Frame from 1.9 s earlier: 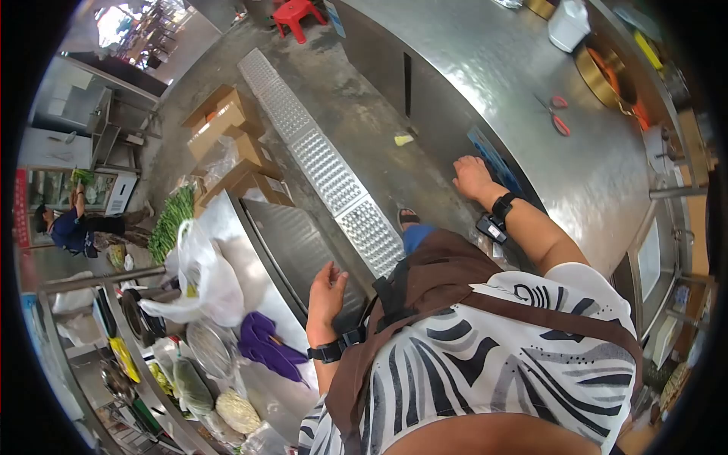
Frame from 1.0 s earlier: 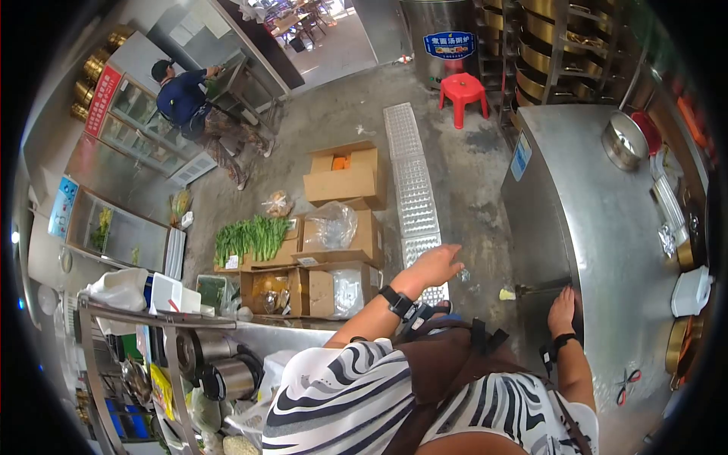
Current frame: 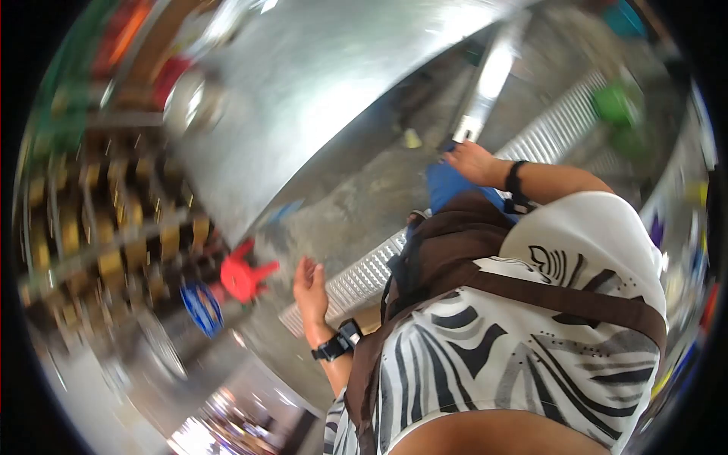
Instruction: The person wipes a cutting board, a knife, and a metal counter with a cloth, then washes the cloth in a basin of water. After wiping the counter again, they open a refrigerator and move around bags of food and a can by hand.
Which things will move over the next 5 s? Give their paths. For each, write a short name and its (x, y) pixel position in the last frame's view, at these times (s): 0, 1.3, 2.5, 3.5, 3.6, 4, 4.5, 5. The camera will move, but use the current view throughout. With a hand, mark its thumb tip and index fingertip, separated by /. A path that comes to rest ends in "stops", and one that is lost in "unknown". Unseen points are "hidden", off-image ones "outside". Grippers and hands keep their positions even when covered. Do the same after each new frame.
stainless steel refrigerator door: (487, 82) (535, 113) (512, 95) stops
clear bag of yellow tofu puffs: hidden (440, 43) (440, 43) (440, 43) (440, 43) (440, 40) (405, 85) (405, 80)
right hand: (463, 167)/(455, 157) (535, 158)/(550, 147) (420, 74)/(433, 70) (396, 82)/(396, 77) (402, 73)/(403, 67) (420, 40)/(423, 34) (394, 76)/(391, 71) (392, 89)/(389, 86)

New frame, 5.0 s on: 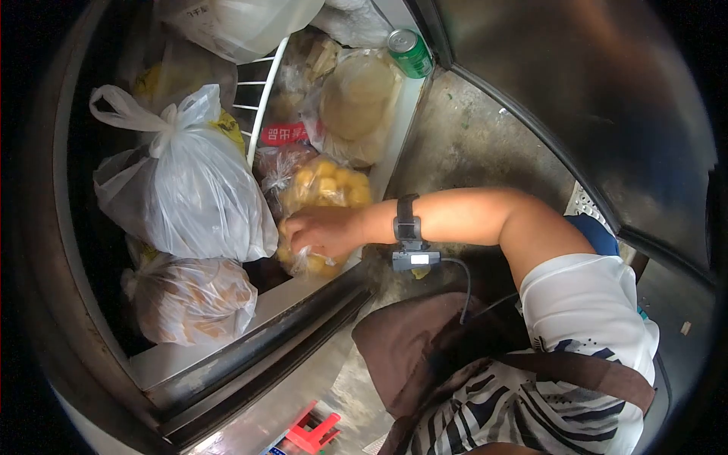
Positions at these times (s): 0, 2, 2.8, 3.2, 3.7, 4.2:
clear bag of round pale wrappers: (356, 105) (339, 108) (340, 155) (341, 132) (341, 104) (341, 104)
right hand: (310, 248)/(297, 251) (338, 119)/(340, 89) (344, 154)/(349, 139) unknown

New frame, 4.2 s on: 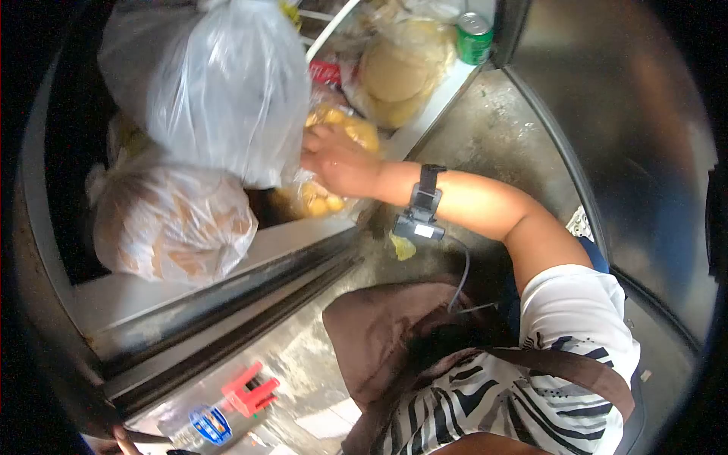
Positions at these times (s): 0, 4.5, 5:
clear bag of yellow tofu puffs: (328, 165) (347, 48) (347, 48)

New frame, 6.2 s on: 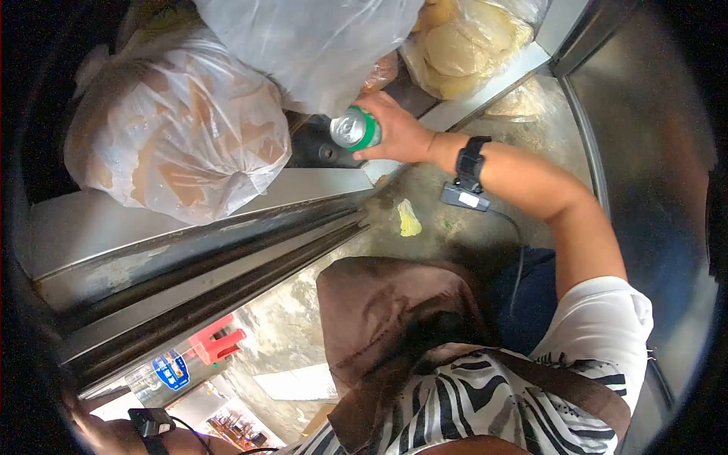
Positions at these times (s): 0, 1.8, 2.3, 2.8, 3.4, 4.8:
clear bag of round pale wrappers: (461, 51) (461, 51) (461, 51) (461, 51) (461, 51) (439, 106)
green soda can: (356, 129) (346, 147) stops
clear bag of whitish food: (518, 102) hidden hidden (490, 13) (496, 23) (551, 115)

